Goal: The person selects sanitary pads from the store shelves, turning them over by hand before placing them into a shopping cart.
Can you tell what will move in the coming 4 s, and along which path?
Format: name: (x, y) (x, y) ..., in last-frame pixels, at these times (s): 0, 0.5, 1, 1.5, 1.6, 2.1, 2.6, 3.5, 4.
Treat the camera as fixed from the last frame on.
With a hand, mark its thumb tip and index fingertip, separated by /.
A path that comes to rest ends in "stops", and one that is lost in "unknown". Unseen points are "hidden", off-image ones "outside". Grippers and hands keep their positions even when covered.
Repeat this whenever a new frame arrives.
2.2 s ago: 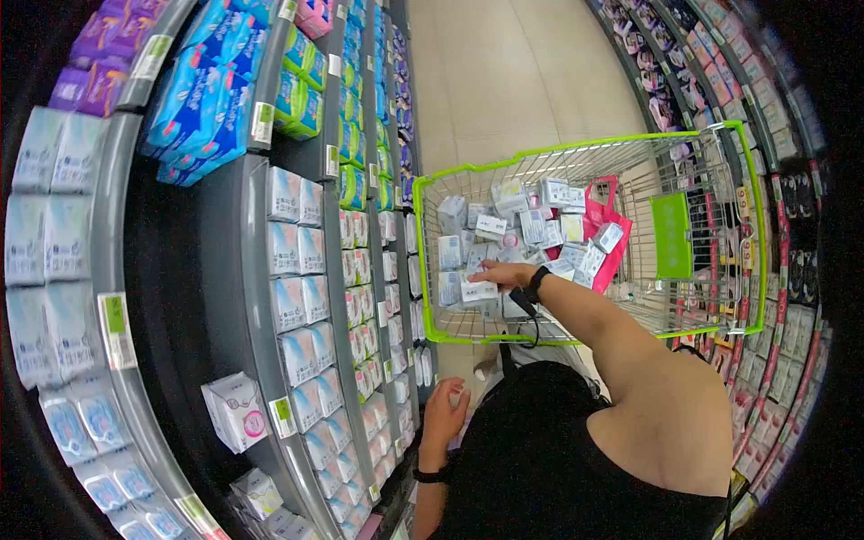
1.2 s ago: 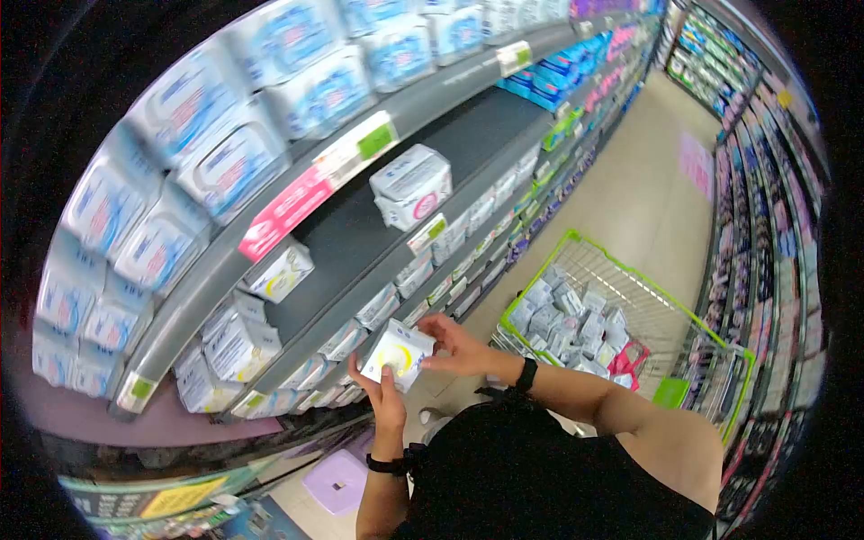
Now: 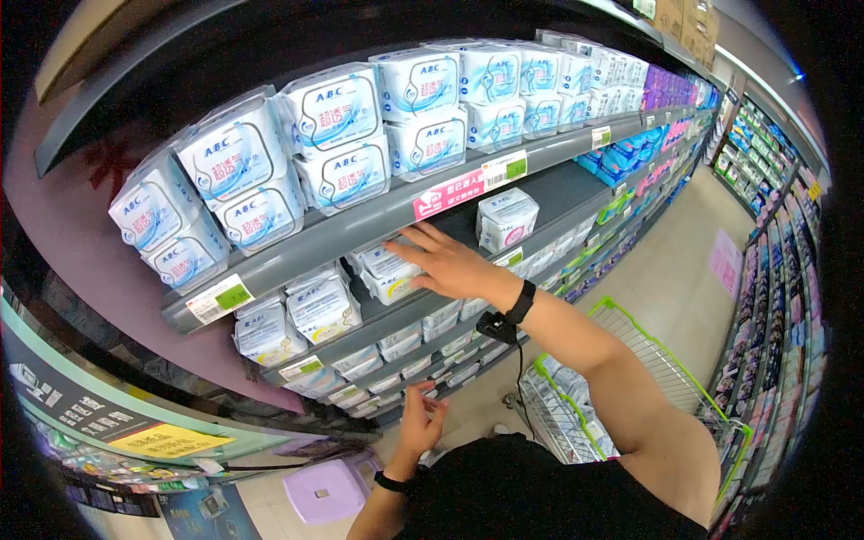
white and yellow ABC pad pack: (391, 274) (372, 259) stops
white and yellow ABC pad pack: (547, 366) (547, 366) (547, 366) (547, 366) (547, 366) (547, 366) (547, 366) (542, 344) (488, 379)
left hand: (444, 401)/(431, 387) (440, 418)/(433, 405) (457, 413)/(454, 404) (510, 406)/(507, 402) (523, 401)/(518, 399) (547, 394)/(544, 393) (538, 396)/(533, 395) (523, 340)/(517, 335) (460, 381)/(466, 378)
right hand: (417, 281)/(390, 245) (394, 269)/(375, 232) (441, 320)/(440, 306) (525, 393)/(515, 386) (512, 392)/(508, 380) (568, 363)/(562, 369) (549, 362)/(543, 381) (548, 359)/(554, 329) (510, 386)/(493, 344)

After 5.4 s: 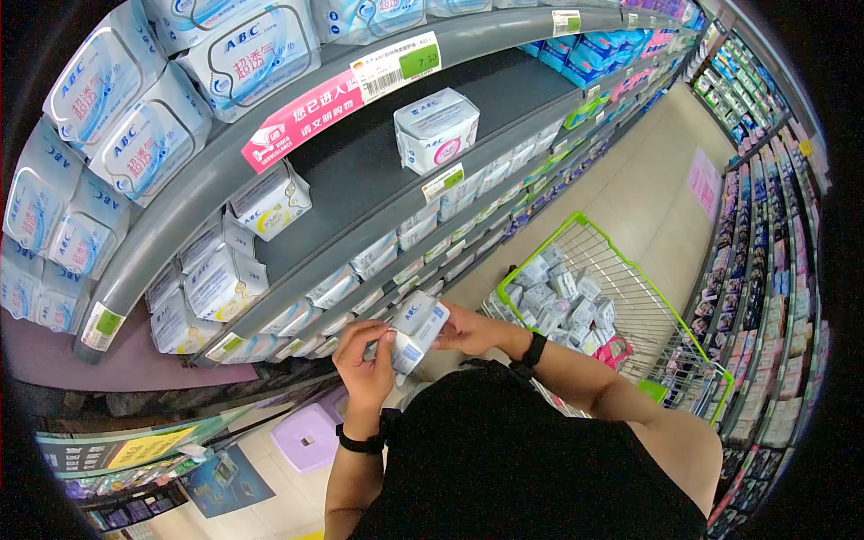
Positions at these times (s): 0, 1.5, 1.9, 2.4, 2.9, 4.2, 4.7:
white and yellow ABC pad pack: (413, 331) (404, 340) (399, 329) (411, 311) (361, 270) (263, 206) (271, 206)
left hand: (390, 331)/(386, 327) (353, 339)/(357, 335) (403, 363)/(350, 317) (432, 374)/(380, 335) (417, 369)/(390, 329) (384, 373)/(367, 353) (418, 365)/(409, 346)
right hand: (431, 348)/(410, 310) (433, 357)/(421, 310) (436, 355)/(421, 311) (432, 309)/(426, 273) (379, 298)/(345, 257) (277, 228)/(234, 182) (466, 273)/(473, 268)

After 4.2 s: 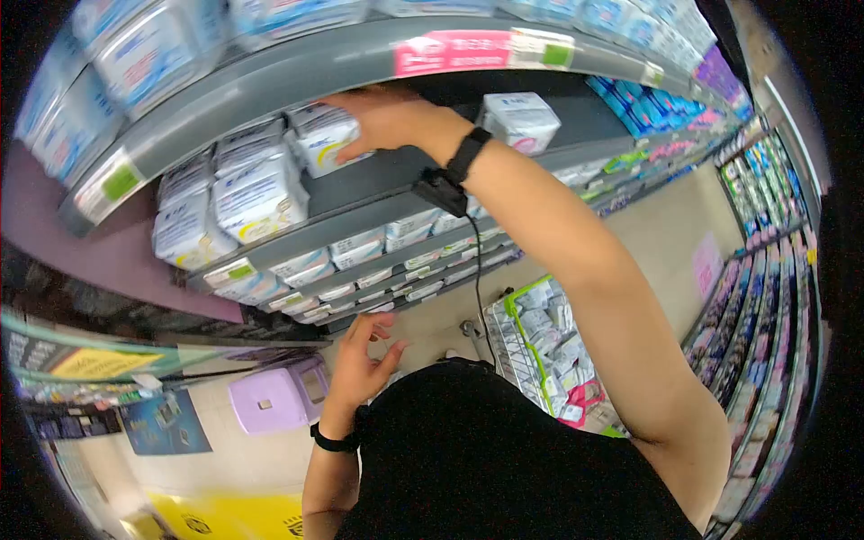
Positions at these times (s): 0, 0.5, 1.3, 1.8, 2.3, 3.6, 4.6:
white and yellow ABC pad pack: hidden hidden (512, 341) (517, 338) (553, 310) (380, 328) (342, 162)
left hand: (402, 345)/(391, 319) (432, 347)/(429, 325) (537, 351)/(539, 338) (537, 347)/(536, 335) (512, 348)/(515, 334) (376, 367)/(346, 340) (316, 356)/(304, 344)
right hand: (338, 162)/(311, 100) (506, 266)/(512, 264) (515, 351)/(521, 340) (522, 329)/(521, 343) (556, 323)/(560, 320) (394, 326)/(375, 282) (363, 185)/(366, 137)

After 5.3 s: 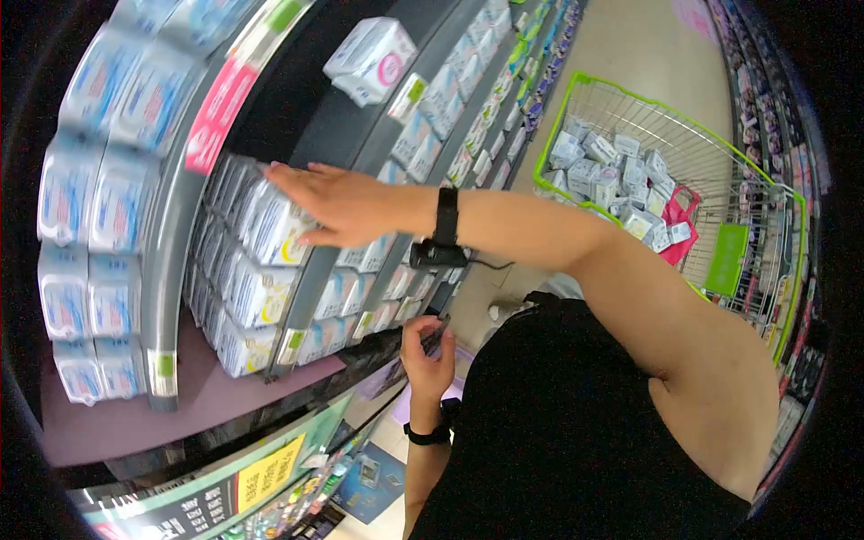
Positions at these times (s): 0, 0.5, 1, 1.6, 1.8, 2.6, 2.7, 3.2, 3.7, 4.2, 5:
white and yellow ABC pad pack: hidden hidden (628, 205) (626, 210) (622, 198) (435, 260) (422, 285) (383, 319) (416, 270) (398, 225) (367, 180)
left hand: (448, 328)/(435, 320) (547, 274)/(544, 261) (535, 280)/(534, 280) (596, 223)/(588, 226) (565, 250)/(559, 250) (438, 281)/(405, 269) (427, 305)/(391, 293) (360, 333)/(341, 320) (365, 279)/(366, 269) (414, 247)/(353, 246) (389, 202)/(332, 209)
right hand: (307, 234)/(279, 172) (580, 207)/(573, 201) (621, 217)/(624, 208) (625, 223)/(630, 219) (627, 187)/(616, 201) (451, 255)/(439, 234) (442, 285)/(426, 260) (389, 313)/(372, 285) (405, 248)/(402, 242) (434, 220)/(397, 170) (409, 165)/(357, 138)

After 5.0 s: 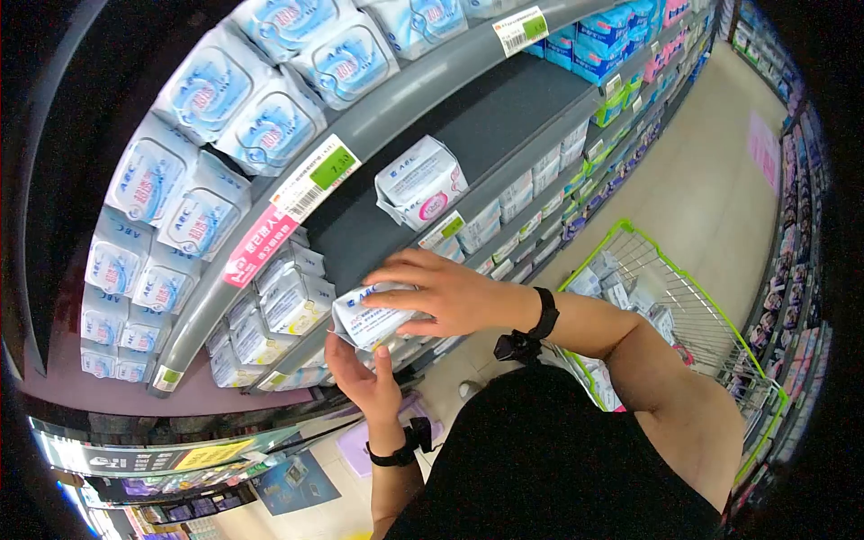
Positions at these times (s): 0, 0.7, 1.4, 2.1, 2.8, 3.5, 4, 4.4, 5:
white and yellow ABC pad pack: (374, 315) (336, 256) stops
white and yellow ABC pad pack: hidden hidden hidden hidden (598, 338) (576, 328) (477, 370) (420, 363) (387, 348)
left hand: (383, 345)/(337, 327) (381, 389)/(359, 377) (401, 395)/(390, 381) (462, 383)/(460, 377) (581, 336)/(579, 332) (577, 364)/(576, 321) (486, 383)/(453, 346) (430, 401)/(382, 370) (400, 382)/(342, 350)
right hand: (407, 329)/(370, 302) (354, 259)/(317, 250) (414, 314)/(394, 285) (614, 344)/(615, 355) (593, 345)/(611, 327) (587, 319)/(581, 306) (484, 368)/(469, 343) (425, 342)/(423, 332) (398, 369)/(383, 307)

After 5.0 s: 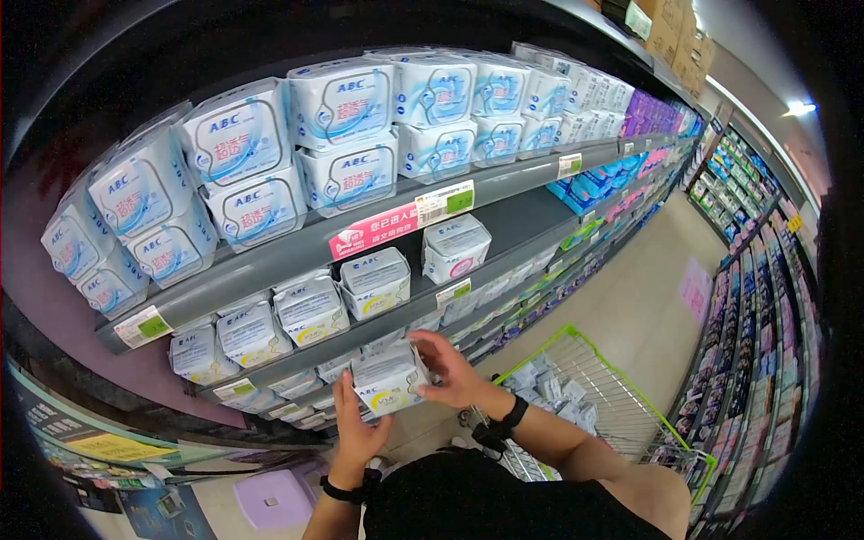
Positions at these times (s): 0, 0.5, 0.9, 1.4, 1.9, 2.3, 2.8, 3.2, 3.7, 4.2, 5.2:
white and yellow ABC pad pack: (390, 378) (393, 290) (381, 268) (374, 271) (365, 267) (362, 263) (371, 268) stops
white and yellow ABC pad pack: (551, 389) (551, 389) (551, 389) (551, 389) (551, 389) (551, 389) (551, 389) (551, 389) (558, 390) (555, 380) (440, 383)
left hand: (392, 415)/(342, 371) (401, 346)/(361, 298) (413, 331)/(371, 278) (365, 341)/(330, 303) (351, 347)/(325, 311) (350, 349)/(330, 309) (399, 343)/(371, 322) (484, 421)/(490, 398) (519, 430)/(518, 412) (511, 422)/(513, 410) (449, 390)/(414, 352)
right hand: (416, 391)/(411, 334) (415, 310)/(423, 264) (403, 284)/(410, 245) (397, 275)/(406, 241) (368, 270)/(393, 218) (365, 265)/(380, 214) (455, 394)/(453, 372) (537, 380)/(542, 374) (538, 393)/(554, 379) (565, 374)/(563, 377) (450, 408)/(441, 366)

